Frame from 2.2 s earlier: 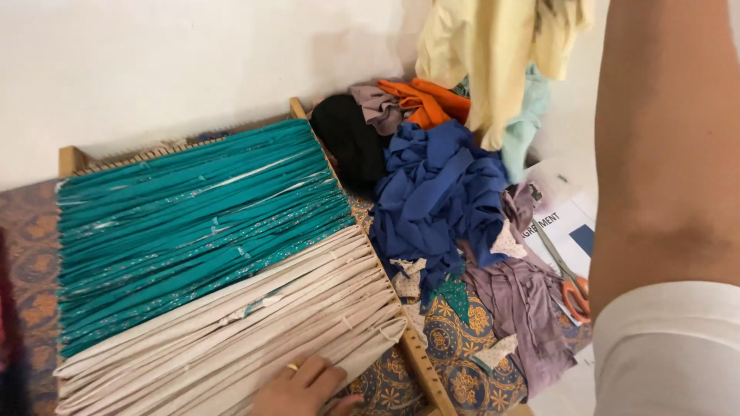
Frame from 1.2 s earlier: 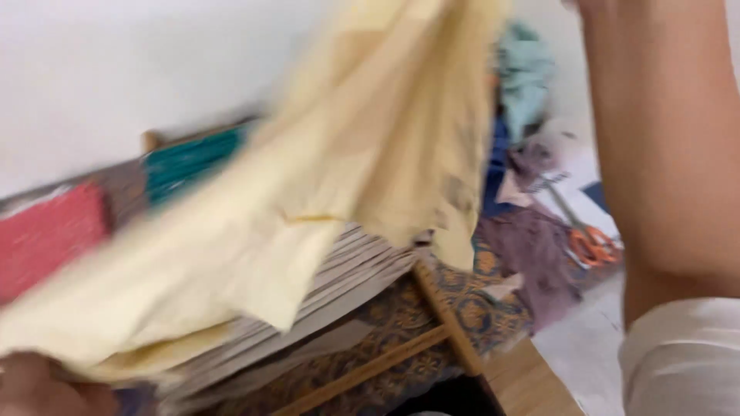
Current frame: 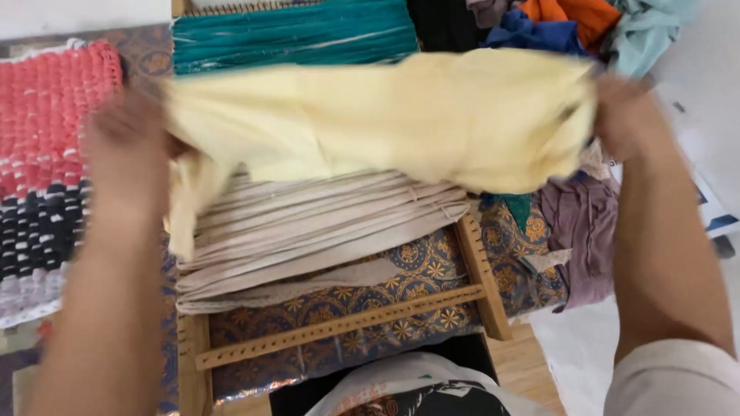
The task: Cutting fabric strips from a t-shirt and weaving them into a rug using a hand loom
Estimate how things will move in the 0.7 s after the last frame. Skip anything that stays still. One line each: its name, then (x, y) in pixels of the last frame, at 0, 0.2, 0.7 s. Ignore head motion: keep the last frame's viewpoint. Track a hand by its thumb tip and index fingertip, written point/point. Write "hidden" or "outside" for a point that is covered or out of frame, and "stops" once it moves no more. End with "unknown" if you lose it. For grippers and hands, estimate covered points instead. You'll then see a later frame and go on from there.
pale yellow t-shirt: (382, 121) (349, 92) (329, 164)
left hand: (153, 103)/(167, 125) outside/(36, 29) (106, 141)/(84, 122)
right hand: (598, 71)/(584, 101) (662, 43)/(635, 40) (499, 141)/(503, 126)

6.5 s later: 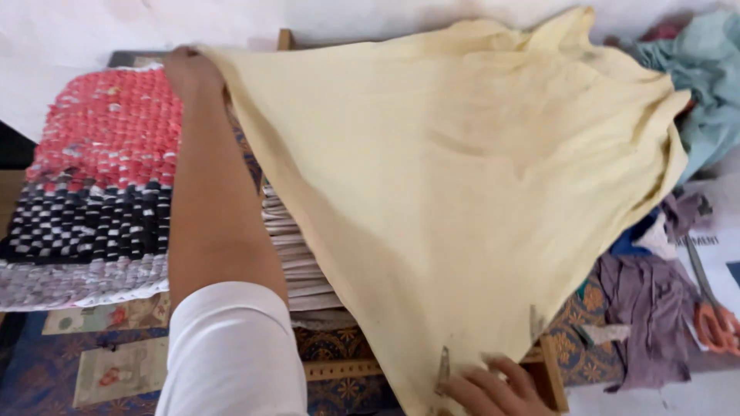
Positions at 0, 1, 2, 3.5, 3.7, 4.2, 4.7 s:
pale yellow t-shirt: (462, 173) (463, 221) (471, 219) (431, 236) stops
orange-handled scissors: (708, 300) (708, 300) (706, 282) outside outside outside outside
left hand: (194, 60)/(201, 52) outside/(404, 398) (391, 404)/(394, 395) outside outside outside (412, 411)/(408, 414)
right hand: (443, 402)/(446, 385) outside (707, 302)/(737, 316) outside outside outside outside

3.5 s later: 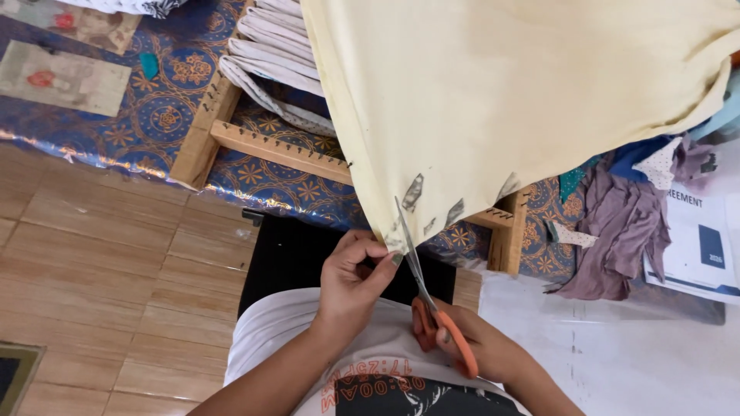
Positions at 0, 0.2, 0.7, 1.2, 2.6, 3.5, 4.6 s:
pale yellow t-shirt: (503, 64) (497, 65) (501, 62) (506, 61) (509, 63) (516, 62) (507, 48)
orange-handled scissors: (428, 300) (425, 301) (419, 298) (424, 304) (434, 302) (425, 285) (432, 272)
left hand: (394, 263)/(394, 260) (394, 262)/(391, 260) (393, 263)/(392, 259) (390, 252)/(385, 252) (402, 259)/(398, 255) (402, 263)/(401, 261) (399, 216)/(397, 228)
right hand: (438, 328)/(427, 340) (426, 327)/(426, 338) (413, 332)/(413, 328) (418, 341)/(422, 332) (440, 335)/(429, 340) (418, 316)/(419, 328) (425, 301)/(424, 311)

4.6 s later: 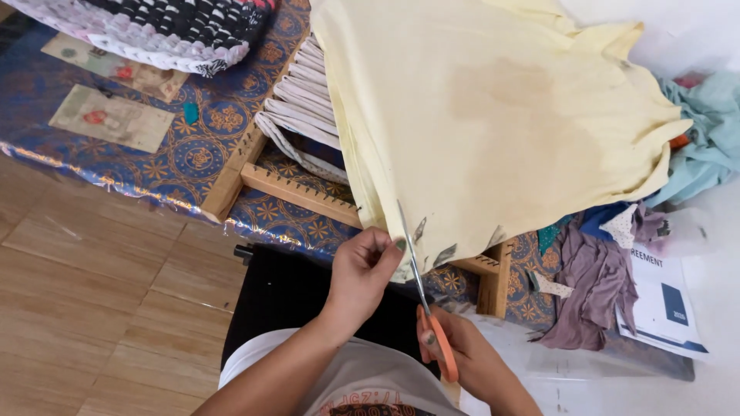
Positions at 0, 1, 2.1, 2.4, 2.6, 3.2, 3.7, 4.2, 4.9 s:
orange-handled scissors: (424, 304) (419, 284) (418, 285) (417, 288) (419, 287) (419, 277) (421, 255) (422, 242) (431, 228)
left hand: (399, 249)/(397, 260) (399, 258)/(396, 265) (398, 263)/(402, 266) (398, 264)/(402, 265) (398, 263)/(402, 264) (401, 270)/(405, 269) (405, 274)/(406, 279) (408, 281)/(408, 283) (397, 265)/(387, 232)
right hand: (420, 328)/(418, 340) (419, 307)/(416, 326) (416, 305)/(410, 327) (414, 305)/(407, 330) (417, 304)/(411, 328) (418, 292)/(408, 309) (422, 272)/(419, 299) (424, 264)/(416, 270) (437, 245)/(435, 270)

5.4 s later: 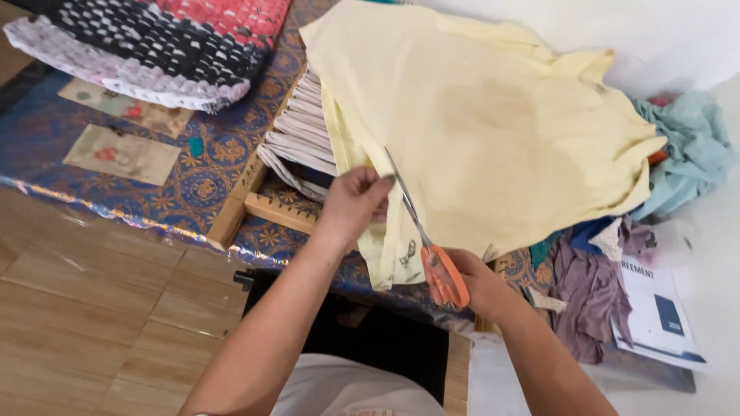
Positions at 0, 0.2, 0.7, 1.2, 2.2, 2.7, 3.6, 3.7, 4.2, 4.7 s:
pale yellow t-shirt: (474, 133) (477, 127) (458, 89) (439, 71) (426, 64) (425, 65) (423, 65) (424, 65) (422, 64) (428, 69)
orange-handled scissors: (425, 240) (423, 241) (420, 226) (418, 210) (402, 200) (400, 198) (399, 192) (405, 200) (398, 182) (394, 174)
left hand: (388, 181)/(384, 190) (394, 190)/(389, 200) (391, 183)/(391, 190) (392, 187)/(393, 191) (375, 170)/(378, 175) (380, 171)/(381, 174) (381, 174)/(383, 177) (380, 175)/(381, 178) (371, 140)/(370, 145) (370, 145)/(371, 153)
right hand: (423, 256)/(428, 283) (423, 253)/(423, 285) (424, 250)/(415, 248) (419, 216)/(421, 242) (400, 211)/(398, 233) (400, 204)/(386, 226) (397, 199)/(399, 233) (408, 212)/(403, 220) (398, 190)/(400, 219) (391, 181)/(394, 209)

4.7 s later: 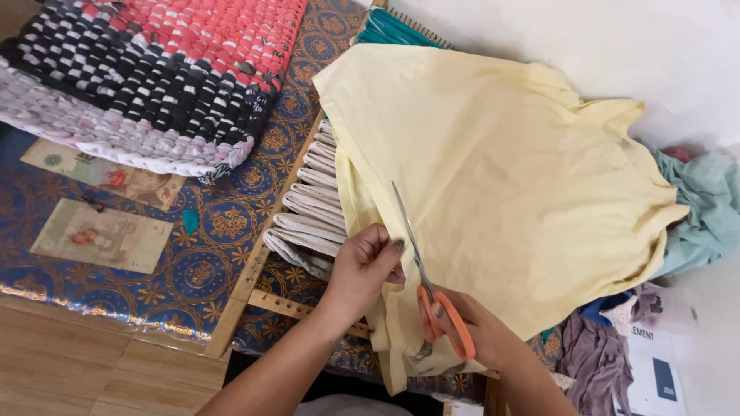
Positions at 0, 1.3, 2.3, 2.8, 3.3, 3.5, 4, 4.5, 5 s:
orange-handled scissors: (428, 287) (419, 261) (421, 249) (421, 242) (423, 241) (426, 244) (426, 244) (423, 239) (423, 246)
left hand: (400, 246)/(400, 255) (394, 227)/(401, 232) (395, 202)/(396, 208) (396, 212)/(402, 216) (392, 191)/(391, 198) (392, 193)/(394, 203) (393, 207)/(396, 213) (400, 209)/(402, 215) (391, 201)/(394, 211)
right hand: (427, 304)/(425, 324) (420, 276)/(414, 297) (417, 265)/(421, 291) (419, 256)/(423, 284) (422, 254)/(426, 282) (426, 259)/(432, 287) (426, 256)/(428, 283) (419, 252)/(421, 277) (413, 255)/(419, 282)

